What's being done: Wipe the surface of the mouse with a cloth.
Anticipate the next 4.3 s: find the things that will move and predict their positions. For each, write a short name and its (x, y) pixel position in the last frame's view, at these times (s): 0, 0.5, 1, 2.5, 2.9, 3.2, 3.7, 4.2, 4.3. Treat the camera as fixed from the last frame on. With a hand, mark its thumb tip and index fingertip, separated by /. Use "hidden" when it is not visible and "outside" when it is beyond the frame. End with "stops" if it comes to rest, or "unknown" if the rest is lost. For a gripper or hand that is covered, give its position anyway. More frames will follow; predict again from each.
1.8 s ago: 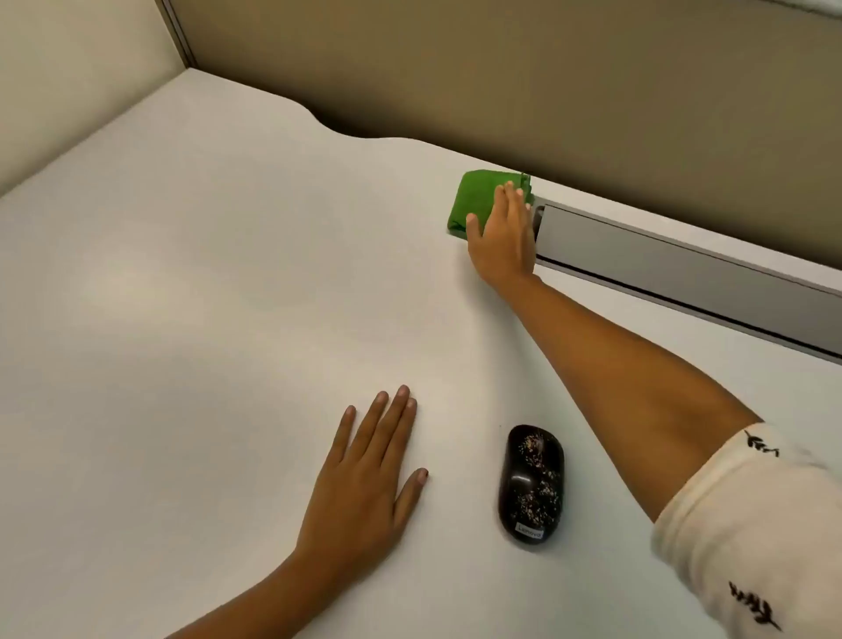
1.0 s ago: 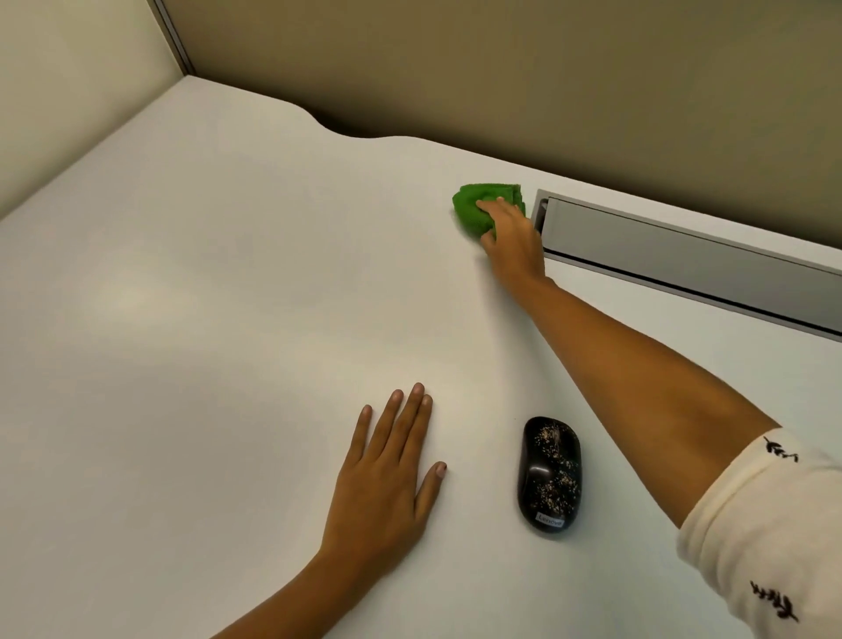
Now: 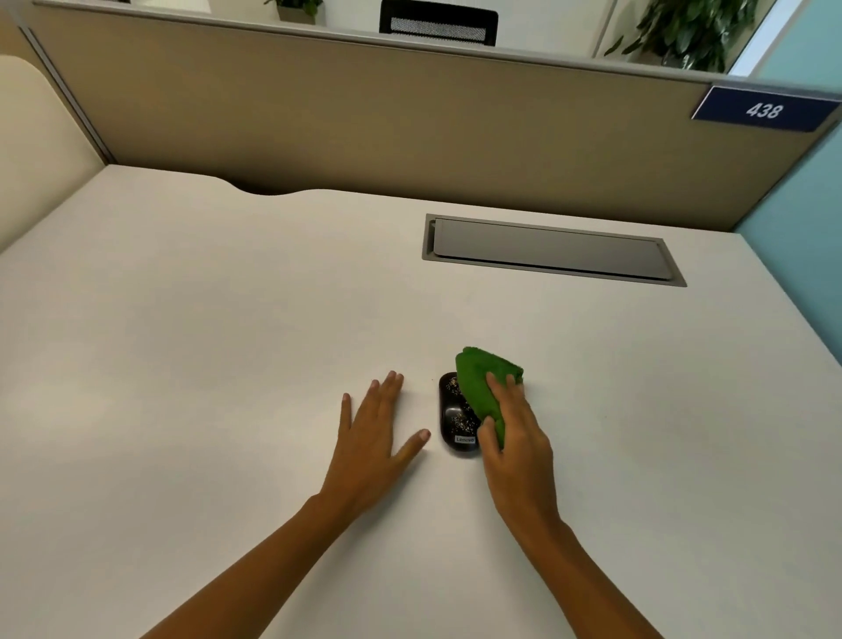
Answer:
green cloth: (487, 382) (485, 396) (486, 399) (492, 431) (494, 415) (494, 411) (494, 429) (498, 426) (498, 439)
left hand: (426, 429)/(398, 373) (462, 442)/(442, 375) stops
right hand: (488, 418)/(492, 374) (462, 394)/(463, 357) (476, 398)/(471, 362) (472, 421)/(472, 385) (471, 383)/(461, 364) (470, 376)/(460, 357) (471, 397)/(468, 369) (460, 383)/(465, 355) (459, 403)/(474, 365)

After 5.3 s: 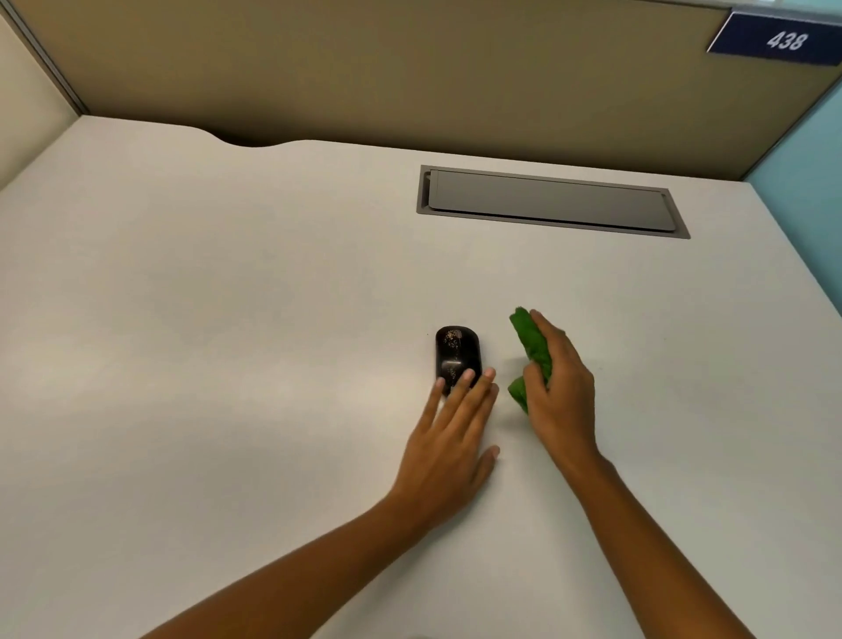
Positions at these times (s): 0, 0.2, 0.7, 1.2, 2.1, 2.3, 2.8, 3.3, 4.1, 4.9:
green cloth: (531, 353) (494, 320) (448, 348) (446, 341) (464, 327) (478, 303) (477, 323) (499, 328) (485, 332) (489, 335)
black computer mouse: (458, 358) (457, 358) (455, 367) (453, 376) (455, 355) (458, 344) (457, 351) (459, 347) (457, 351) (451, 352)
left hand: (499, 441)/(490, 383) (511, 433)/(490, 378) (509, 437)/(485, 383) (514, 436)/(486, 379) (488, 420)/(472, 363) (484, 424)/(472, 364) (484, 422)/(473, 364) (489, 424)/(475, 362) (486, 421)/(473, 363) (483, 417)/(472, 361)
right hand: (533, 360)/(533, 310) (504, 334)/(478, 292) (449, 367)/(422, 360) (433, 353)/(423, 351) (458, 335)/(440, 328) (461, 312)/(451, 306) (464, 327)/(451, 319) (470, 318)/(463, 313) (468, 319)/(451, 314) (469, 338)/(456, 334)

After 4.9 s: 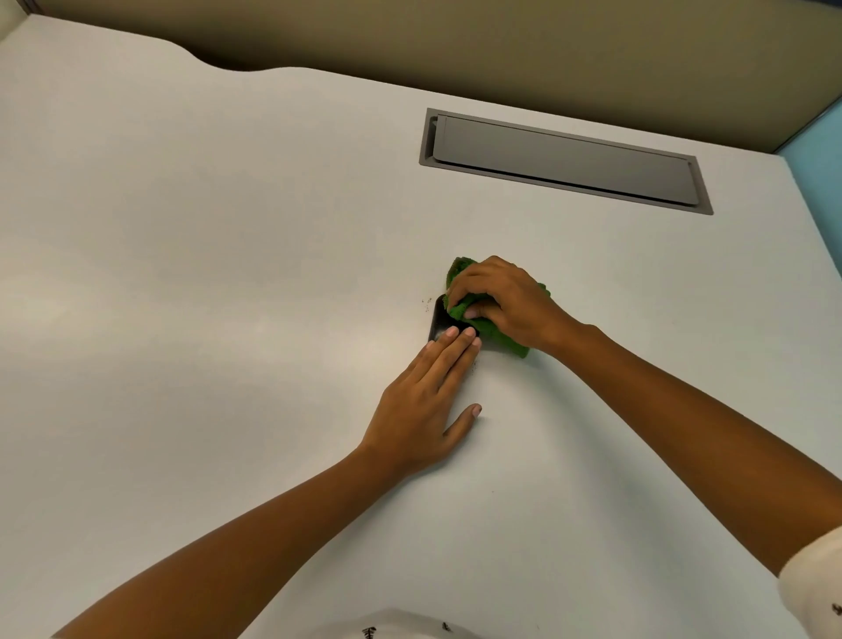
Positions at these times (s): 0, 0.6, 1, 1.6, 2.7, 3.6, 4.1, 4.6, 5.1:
green cloth: (489, 308) (493, 307) (494, 306) (513, 314) (502, 344) (483, 338) (486, 379) (508, 363) (470, 377)
black computer mouse: (447, 324) (449, 322) (453, 320) (455, 320) (454, 317) (452, 325) (451, 329) (451, 348) (457, 320)
left hand: (476, 396)/(469, 336) (468, 390)/(467, 337) (466, 391)/(467, 338) (464, 390)/(468, 339) (467, 373)/(484, 338) (432, 257)/(470, 290) (450, 304)/(462, 294) (450, 310)/(463, 292) (448, 312)/(460, 289)
right hand: (468, 309)/(453, 304) (468, 310)/(456, 310) (474, 303)/(462, 291) (458, 300)/(454, 294) (479, 305)/(477, 292) (442, 357)/(434, 320) (470, 415)/(426, 386) (509, 378)/(499, 335) (465, 411)/(433, 361)

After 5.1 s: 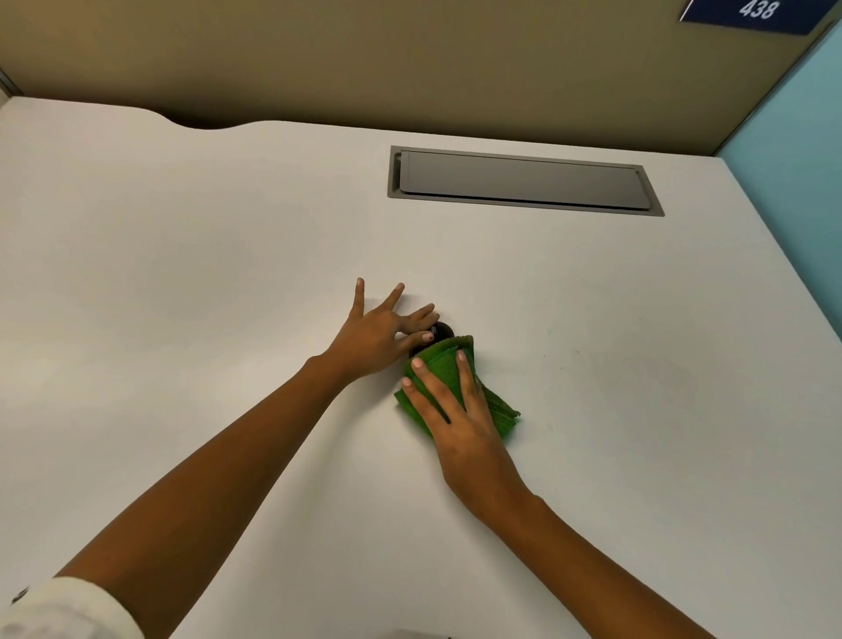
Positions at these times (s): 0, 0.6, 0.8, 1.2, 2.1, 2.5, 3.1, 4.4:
green cloth: (453, 390) (473, 372) (463, 373) (502, 400) (469, 377) (475, 374) (472, 375) (451, 314)
black computer mouse: (435, 337) (433, 366) (429, 359) (434, 364) (428, 361) (433, 363) (428, 360) (436, 357)
left hand: (426, 331)/(435, 308) (426, 350)/(428, 307) (422, 361)/(424, 316) (427, 363)/(419, 315) (437, 384)/(417, 319) (440, 387)/(418, 319) (438, 387)/(418, 320) (466, 453)/(451, 383)
right hand: (451, 424)/(415, 379) (479, 396)/(464, 346) (465, 400)/(447, 344) (503, 431)/(470, 383) (468, 396)/(459, 345) (496, 395)/(470, 343) (468, 397)/(442, 352) (482, 325)/(436, 305)

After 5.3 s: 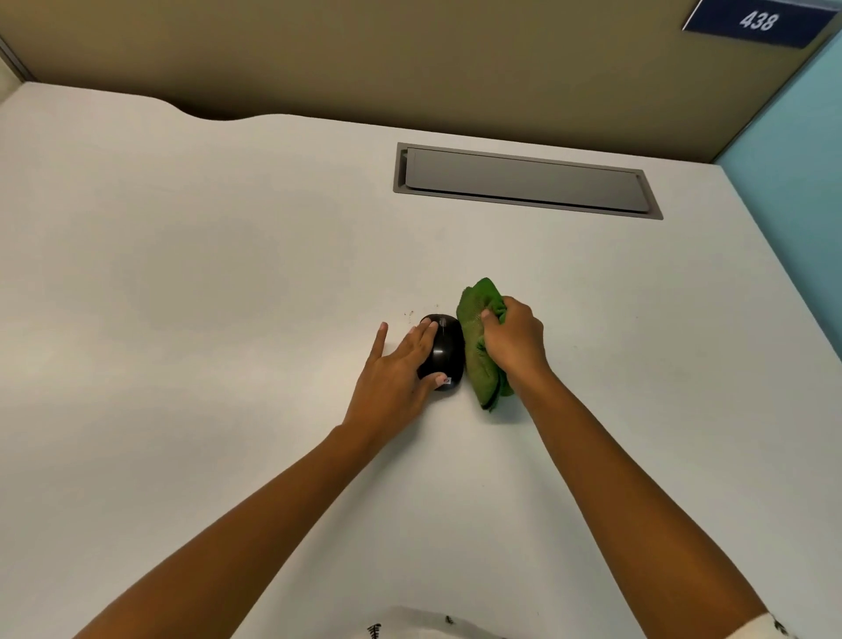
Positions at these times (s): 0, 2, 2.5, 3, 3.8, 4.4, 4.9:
green cloth: (484, 343) hidden hidden (462, 303) (499, 367) (477, 431) (462, 437)
black computer mouse: (443, 350) (431, 365) (440, 344) (442, 343) (447, 354) (446, 355) (447, 345)
left hand: (442, 369)/(433, 318) (514, 386)/(469, 333) (513, 369)/(471, 324) (518, 372)/(474, 325) (446, 319)/(457, 302) (453, 345)/(468, 327) (455, 348)/(467, 325)

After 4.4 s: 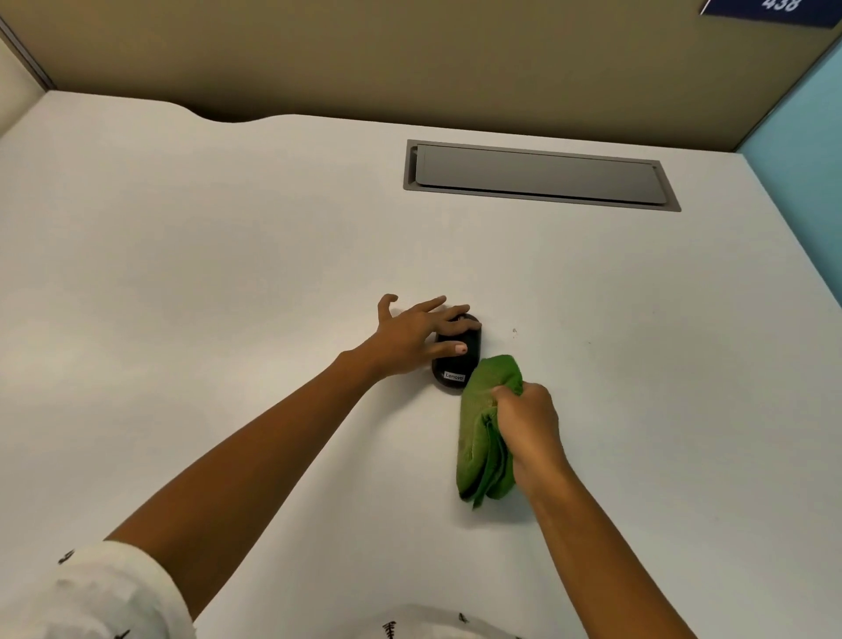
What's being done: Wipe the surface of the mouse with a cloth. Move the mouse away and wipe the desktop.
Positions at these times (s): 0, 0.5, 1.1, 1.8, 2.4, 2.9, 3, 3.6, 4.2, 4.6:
green cloth: (488, 428) (473, 435) (542, 354) (510, 320) (437, 346) (482, 414) (501, 435) (577, 552) outside outside
black computer mouse: (457, 352) (458, 342) (464, 348) (410, 300) (376, 303) (401, 322) (405, 328) (404, 348) stops
left hand: (464, 342)/(478, 324) (465, 345)/(478, 322) (489, 362)/(450, 324) (434, 313)/(392, 285) (400, 312)/(366, 299) (421, 340)/(387, 316) (424, 345)/(390, 320) (423, 410)/(387, 362) (375, 516)/(353, 461) (370, 525)/(356, 465)
right hand: (499, 395)/(489, 398) (484, 385)/(476, 382) (515, 346)/(534, 312) (479, 310)/(473, 288) (401, 364)/(380, 355) (455, 438)/(432, 431) (470, 454)/(446, 447) (534, 574)/(507, 546) outside (704, 638)/(672, 582)

